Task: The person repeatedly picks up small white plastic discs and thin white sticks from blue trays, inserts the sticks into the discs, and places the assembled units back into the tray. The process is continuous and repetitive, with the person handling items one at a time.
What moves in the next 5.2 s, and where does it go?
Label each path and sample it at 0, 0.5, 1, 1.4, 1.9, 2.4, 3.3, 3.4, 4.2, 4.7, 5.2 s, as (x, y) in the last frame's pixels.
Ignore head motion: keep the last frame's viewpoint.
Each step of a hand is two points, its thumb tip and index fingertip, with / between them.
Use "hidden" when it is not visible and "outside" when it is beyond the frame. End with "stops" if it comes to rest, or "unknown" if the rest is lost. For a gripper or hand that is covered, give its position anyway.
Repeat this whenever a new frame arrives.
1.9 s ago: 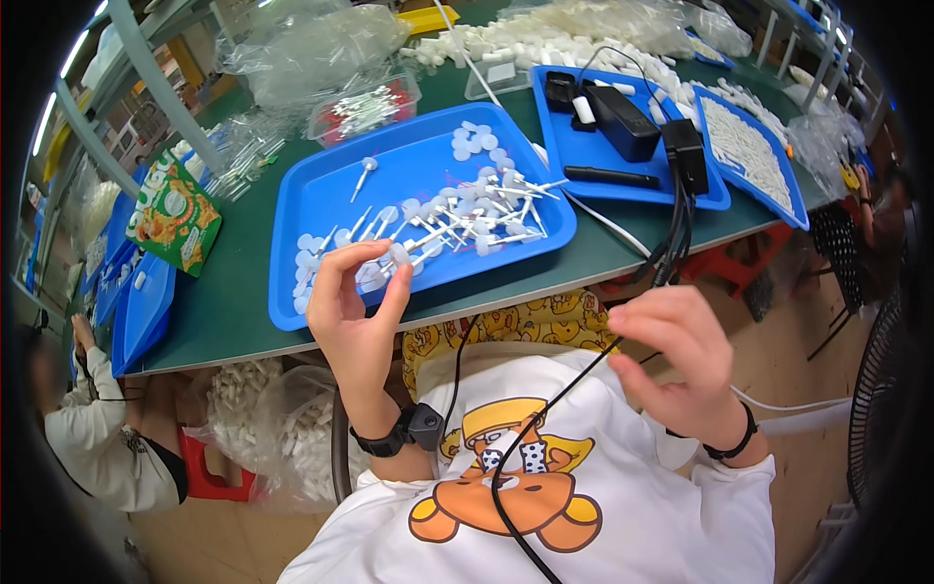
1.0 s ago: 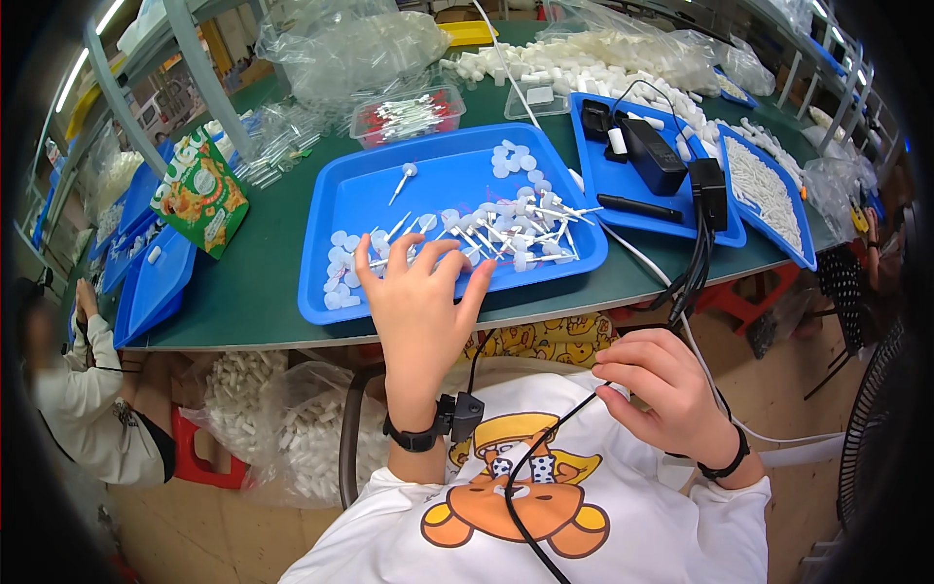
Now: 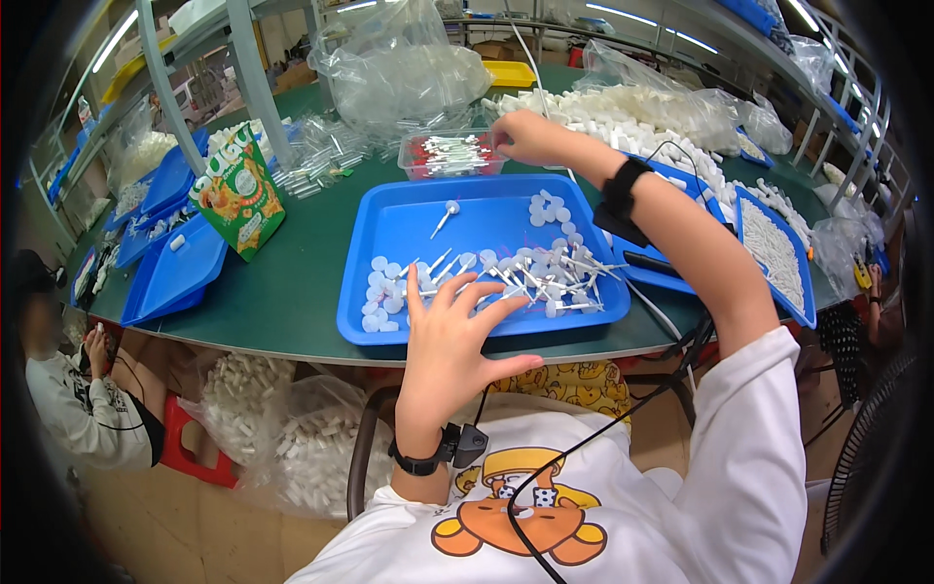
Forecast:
translucent white plastic disc: hidden hidden (432, 305) (455, 279) (498, 315) (544, 365) (548, 362) (549, 359) (575, 378) (577, 381) (580, 394)
thin white stick with red wires: hidden hidden hidden (450, 142) (534, 291) (598, 380) (612, 360) (607, 368) (594, 383) (592, 388) (597, 396)
left hand: (534, 359)/(519, 303) (492, 322)/(495, 281) (462, 298)/(461, 287) (459, 286)/(466, 264) (502, 329)/(500, 288) (537, 393)/(554, 339) (549, 381)/(558, 341) (553, 382)/(558, 339) (577, 403)/(578, 359) (581, 402)/(577, 365) (584, 419)/(583, 380)
right hand: (502, 151)/(498, 148) (466, 161)/(460, 157) (463, 159)/(459, 154) (461, 146)/(459, 142) (594, 317)/(573, 297) (633, 391)/(629, 372) (649, 369)/(645, 354) (647, 376)/(643, 359) (617, 393)/(618, 369) (611, 397)/(612, 373) (602, 404)/(603, 391)

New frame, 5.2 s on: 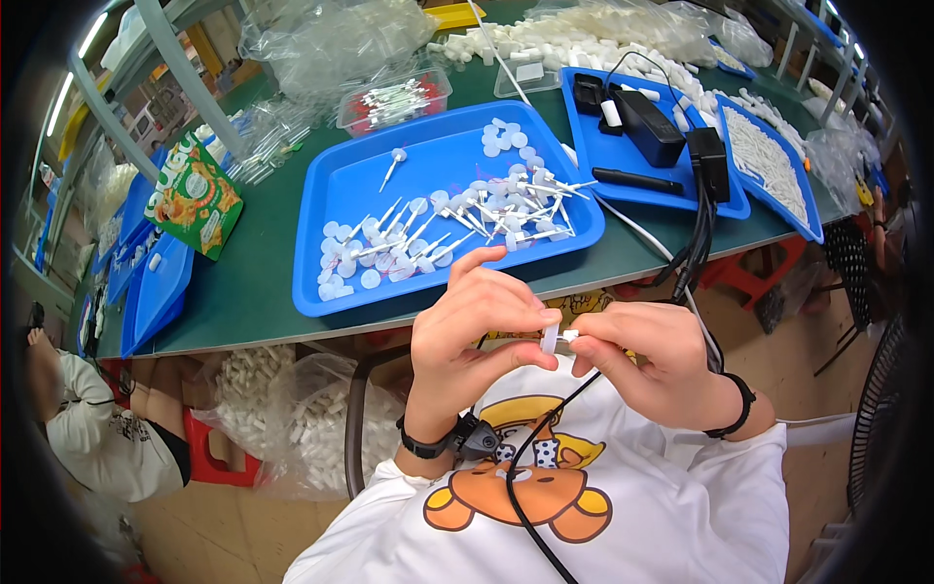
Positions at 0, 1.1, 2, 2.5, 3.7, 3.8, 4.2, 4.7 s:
translucent white plastic disc: (549, 339) (539, 317) (541, 329) (510, 322) (572, 355) (577, 356) (578, 360) (581, 368)
thin white stick with red wires: (569, 339) (589, 319) (594, 331) (574, 317) (600, 348) (601, 348) (605, 353) (610, 356)
white tapered plastic sleeve: hidden hidden hidden (666, 308) (632, 343) (631, 345) (639, 352) (645, 355)
left hand: (559, 368)/(548, 322) (549, 334)/(536, 305) (549, 348)/(540, 311) (533, 348)/(511, 295) (579, 374)/(580, 334) (585, 376)/(588, 337) (588, 381)/(588, 340) (591, 388)/(594, 348)
right hand: (577, 349)/(576, 333) (759, 159)/(759, 157) (758, 157)/(763, 156) (673, 318)/(681, 305) (632, 356)/(640, 330) (631, 356)/(638, 332) (629, 358)/(637, 345) (628, 363)/(638, 345)

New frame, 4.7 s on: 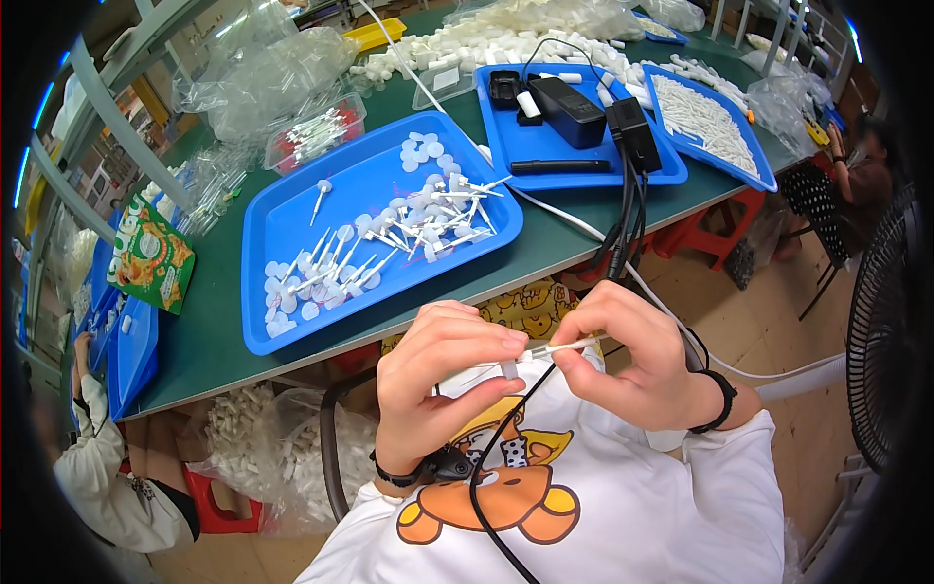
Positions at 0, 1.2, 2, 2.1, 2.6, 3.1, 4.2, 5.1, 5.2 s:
translucent white plastic disc: (508, 368) (505, 366) (514, 373) (513, 373) (501, 370) (444, 332) hidden (362, 224) (362, 224)
thin white stick with red wires: (537, 352) (527, 353) (535, 370) (535, 369) (524, 363) (460, 326) hidden (361, 241) (361, 241)
white tapered plastic sleeve: (575, 345) (553, 345) (563, 372) (563, 372) (563, 359) (500, 315) hidden (356, 262) (356, 262)
left hand: (526, 386)/(514, 347) (522, 383)/(509, 344) (529, 399)/(517, 352) (531, 399)/(515, 351) (518, 390)/(504, 346) (451, 343)/(441, 318) (307, 307)/(321, 302) (343, 266)/(334, 264) (338, 267)/(327, 265)
right hand: (560, 355)/(563, 336) (568, 352)/(567, 329) (550, 378)/(549, 361) (551, 376)/(549, 359) (555, 364)/(563, 348) (566, 346)/(568, 308) (569, 350)/(567, 338) stops

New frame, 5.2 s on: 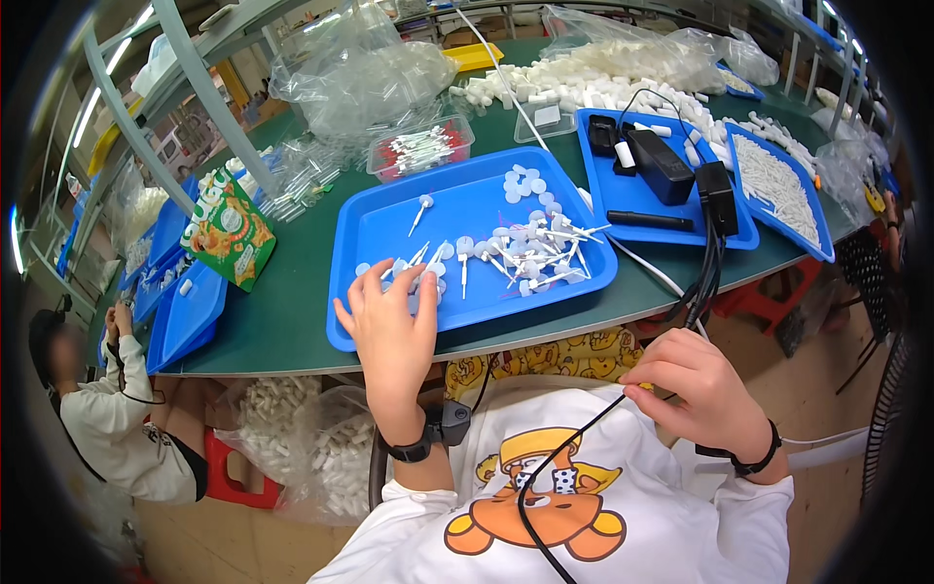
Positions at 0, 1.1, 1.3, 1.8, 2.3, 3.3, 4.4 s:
translucent white plastic disc: hidden (460, 247) (457, 253) (454, 250) (433, 264) (491, 362) (517, 344)
thin white stick with red wires: hidden hidden hidden hidden (445, 92) (583, 371) (592, 364)
left hand: (435, 282)/(422, 277) (465, 267)/(453, 248) (466, 264)/(453, 249) (463, 258)/(449, 240) (437, 273)/(431, 251) (462, 393)/(504, 334) (523, 364)/(517, 321)
right hand: (634, 391)/(636, 384) (442, 141)/(440, 139) (423, 147)/(422, 144) (432, 142)/(425, 142) (467, 124)/(463, 122) (614, 374)/(597, 350) (630, 370)/(609, 352)

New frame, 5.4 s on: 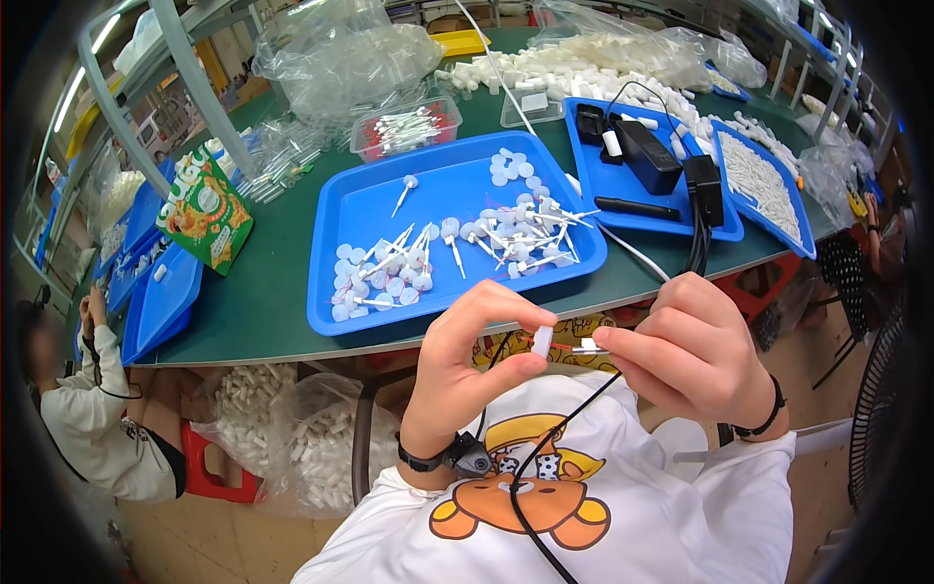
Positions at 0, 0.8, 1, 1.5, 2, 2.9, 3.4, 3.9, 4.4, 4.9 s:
translucent white plastic disc: (541, 343) (568, 366) (567, 370) (570, 374) (570, 367) (571, 384) (532, 350) (546, 365) (549, 365) (530, 340)
thin white stick with red wires: (590, 347) (588, 362) (585, 369) (585, 376) (582, 370) (582, 386) (574, 351) (582, 370) (580, 373) (578, 339)
left hand: (546, 362)/(543, 319) (577, 395)/(574, 341) (574, 399)/(570, 349) (571, 401)/(574, 358) (569, 392)/(566, 354) (570, 409)/(577, 365) (536, 371)/(533, 332) (548, 387)/(550, 349) (549, 389)/(551, 349) (542, 362)/(533, 321)
right hand: (630, 357)/(611, 333) (608, 365)/(613, 343) (602, 374)/(608, 353) (596, 387)/(599, 383) (590, 379)/(577, 380) (598, 396)/(583, 393) (758, 193)/(748, 184) (744, 196)/(744, 190) (743, 196)/(743, 190) (762, 165)/(764, 162)

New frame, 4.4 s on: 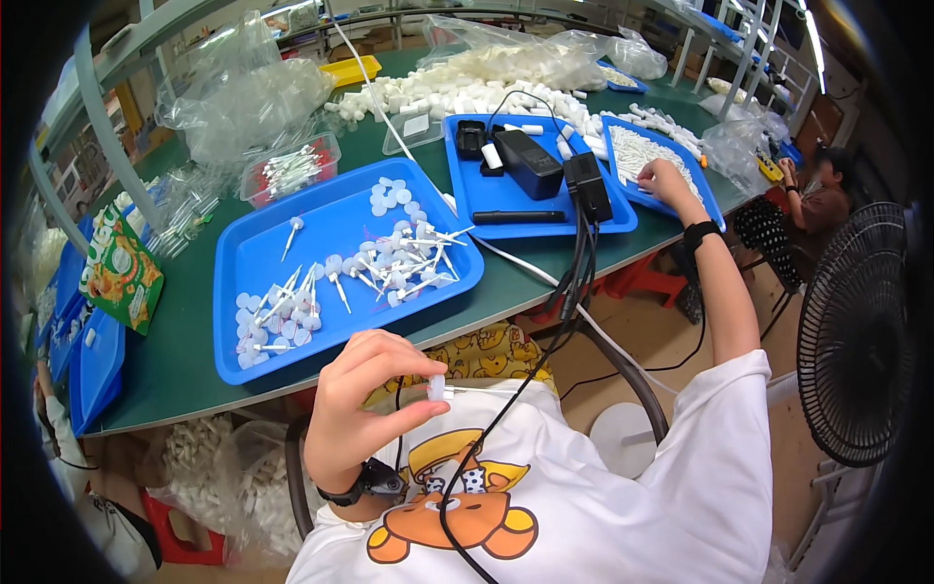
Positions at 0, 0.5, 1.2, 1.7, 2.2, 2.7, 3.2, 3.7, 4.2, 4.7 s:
translucent white plastic disc: (436, 387) (410, 366) (425, 395) (431, 399) (439, 388) (455, 393) (392, 375) (406, 353) (436, 347) (434, 355)
thin white stick with red wires: (470, 390) (458, 358) (474, 370) (482, 381) (489, 374) (501, 381) (417, 365) hidden hidden hidden
left hand: (443, 410)/(435, 371) (428, 385)/(408, 347) (445, 414)/(432, 378) (455, 425)/(441, 386) (460, 411)/(449, 378) (466, 415)/(456, 384) (405, 403)/(389, 377) (430, 368)/(415, 345) (455, 358)/(444, 347) (446, 359)/(439, 357)
right hand: (641, 184)/(640, 179) (656, 151)/(659, 148) (547, 372)/(536, 358) (545, 369)/(536, 353) (551, 364)/(542, 349) (551, 374)/(544, 360) (438, 358)/(428, 346) (464, 336)/(454, 326) (488, 334)/(484, 324) (491, 339)/(484, 327)

